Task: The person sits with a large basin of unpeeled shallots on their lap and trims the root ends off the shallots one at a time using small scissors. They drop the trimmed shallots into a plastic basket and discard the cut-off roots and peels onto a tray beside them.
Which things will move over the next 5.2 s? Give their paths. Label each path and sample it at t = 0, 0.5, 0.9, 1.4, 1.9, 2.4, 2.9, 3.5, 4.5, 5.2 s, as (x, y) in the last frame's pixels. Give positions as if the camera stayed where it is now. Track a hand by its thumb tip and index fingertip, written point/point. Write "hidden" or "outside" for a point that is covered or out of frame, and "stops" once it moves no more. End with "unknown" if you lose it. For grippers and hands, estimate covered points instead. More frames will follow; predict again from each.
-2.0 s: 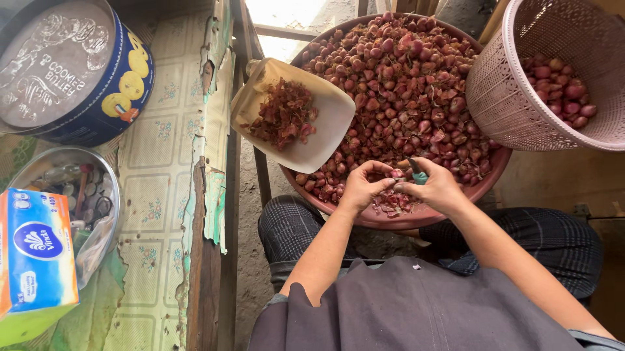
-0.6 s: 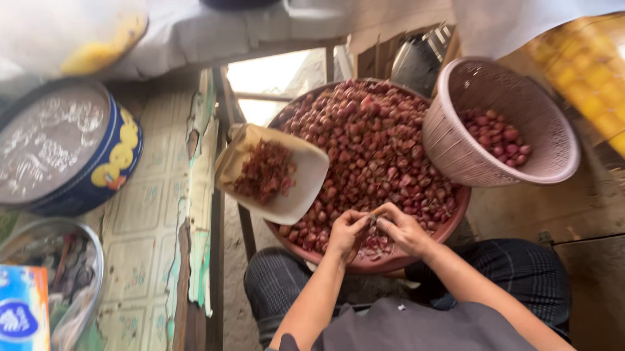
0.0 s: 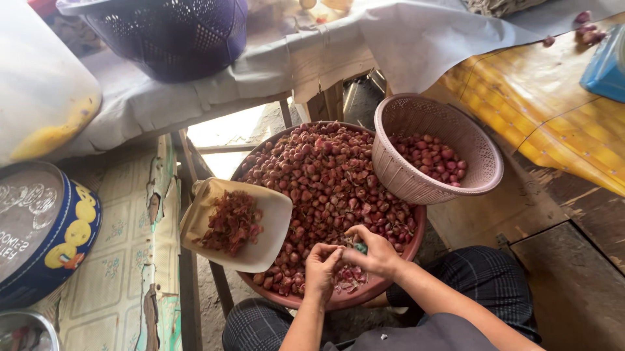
small teal-handled scissors: (358, 249) (358, 248) (353, 240) (363, 242) (375, 237) (371, 241) (372, 229) (355, 222) (363, 223) hidden
small red shallot: (342, 250) (347, 247) (343, 242) (348, 242) (347, 245) (335, 250) (355, 244) (342, 237) (347, 229) (341, 237)
left hand: (338, 252)/(337, 252) (342, 251)/(341, 248) (340, 243)/(337, 239) (348, 244)/(339, 239) (348, 248)/(340, 242) (332, 246)/(333, 243) (358, 242)/(356, 237) (341, 231)/(340, 231) (347, 227)/(342, 225) (341, 238)/(339, 234)
right hand: (348, 251)/(348, 239) (350, 251)/(350, 246) (351, 241)/(346, 233) (359, 247)/(351, 239) (366, 243)/(360, 225) (367, 247)/(364, 235) (364, 239)/(363, 237) (345, 231)/(341, 226) (353, 228)/(354, 227) (350, 241)/(343, 235)

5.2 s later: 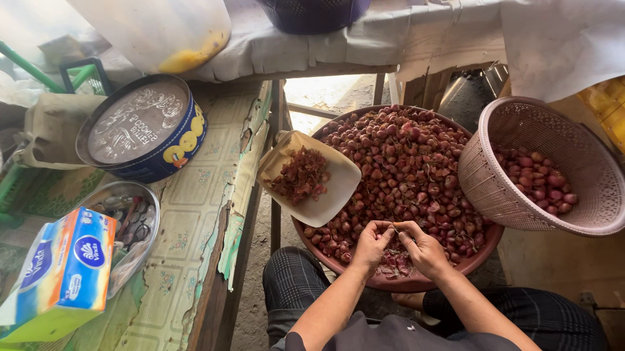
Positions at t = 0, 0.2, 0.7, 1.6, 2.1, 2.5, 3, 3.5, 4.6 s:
small red shallot: (393, 228) (393, 231) (400, 239) (400, 238) (406, 245) (403, 240) (396, 238) (404, 239) (406, 241)
left hand: (392, 229)/(391, 225) (393, 233)/(391, 228) (402, 242)/(398, 237) (402, 244)/(396, 232) (405, 244)/(396, 237) (405, 241)/(404, 237) (395, 236)/(397, 235) stops
right hand: (401, 235)/(396, 227) (400, 236)/(397, 228) (406, 238)/(406, 234) (413, 238)/(412, 224) (408, 241)/(407, 233) (408, 242)/(407, 234) (407, 240)/(407, 233) (407, 240)/(408, 238) (414, 245)/(410, 228)

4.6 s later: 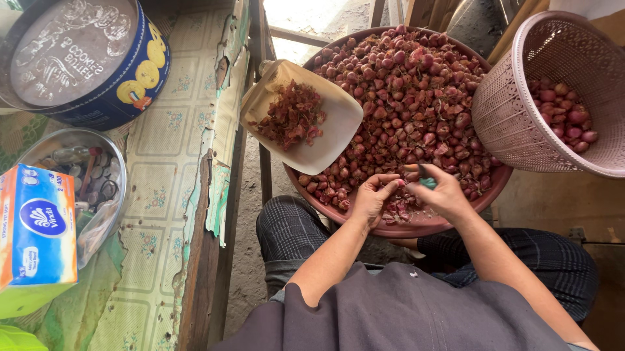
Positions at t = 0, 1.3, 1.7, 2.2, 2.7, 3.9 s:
small teal-handled scissors: (427, 180) (414, 182) (414, 182) (413, 191) (431, 179) (622, 109)
small red shallot: (401, 182) (401, 180) (395, 178) (388, 181) (401, 185) (588, 100)
left hand: (394, 181)/(395, 177) (399, 180)/(398, 177) (395, 175)/(398, 169) (380, 165)/(397, 169) (396, 182)/(401, 179) (378, 178)/(380, 175)
right hand: (411, 187)/(407, 170) (407, 183)/(398, 157) (407, 184)/(401, 161) (396, 194)/(396, 172) (414, 179)/(415, 166) (578, 96)/(578, 87)

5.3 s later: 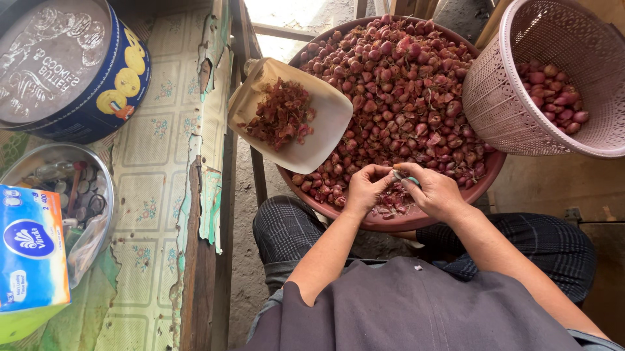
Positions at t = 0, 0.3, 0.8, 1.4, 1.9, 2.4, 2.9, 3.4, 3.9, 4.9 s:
small teal-handled scissors: (409, 179) (409, 180) (422, 183) (410, 187) (419, 186) (416, 186) (414, 187) (421, 169) (422, 168) (412, 193)
right hand: (403, 182)/(397, 165) (403, 182)/(401, 171) (418, 170)/(410, 165) (407, 179)/(400, 168) (413, 172)/(403, 163) (410, 173)/(400, 164) (412, 173)/(402, 165) (408, 170)/(407, 170) (405, 171)/(406, 169) (407, 179)/(401, 173)

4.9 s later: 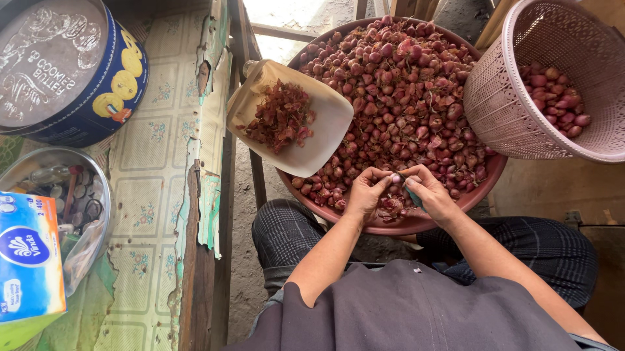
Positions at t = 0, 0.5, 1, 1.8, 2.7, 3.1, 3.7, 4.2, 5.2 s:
small teal-handled scissors: (412, 195) (425, 132) (423, 170) (414, 179) (418, 177) (422, 168) (431, 169) (420, 170) (425, 181)
small red shallot: hidden hidden (400, 166) (400, 180) (398, 177) (400, 174) (400, 165) (402, 165) (406, 179)
left hand: (388, 177)/(388, 174) (384, 171)/(387, 171) (398, 168)/(398, 161) (403, 183)/(401, 176) (392, 170)/(392, 174) (393, 173)/(395, 174) (390, 166)/(393, 160) (396, 166)/(394, 162) (401, 176)/(401, 171)
right hand: (407, 180)/(400, 175) (417, 138)/(427, 125) (407, 173)/(406, 160) (407, 178)/(403, 173) (401, 181)/(403, 176) (406, 171)/(405, 173) (415, 170)/(424, 150) (417, 173)/(410, 166) (410, 180)/(414, 177)

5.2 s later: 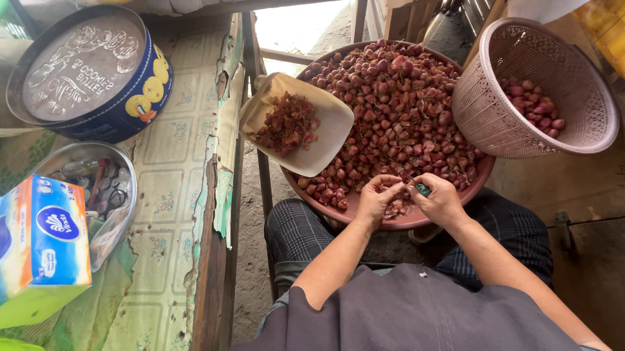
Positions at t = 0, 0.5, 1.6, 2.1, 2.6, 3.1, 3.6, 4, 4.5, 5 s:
small teal-handled scissors: (422, 188) (424, 179) (475, 146) (410, 186) (410, 188) (410, 189) (410, 190) (430, 165) (430, 160) (423, 178)
left hand: (399, 185)/(399, 180) (386, 183)/(389, 176) (373, 189)/(374, 189) (386, 189)/(386, 187) (386, 187)/(386, 175) (387, 189)/(385, 186) (391, 190)/(390, 188) (393, 192)/(394, 188) (379, 185)/(381, 184) (392, 180)/(394, 176)
right hand: (408, 187)/(411, 185) (415, 183)/(419, 162) (459, 136)/(458, 133) (394, 191)/(396, 165) (404, 187)/(396, 175) (399, 189)/(392, 184) (394, 193)/(395, 191) (414, 163)/(416, 168) (418, 160)/(419, 150) (404, 182)/(404, 172)

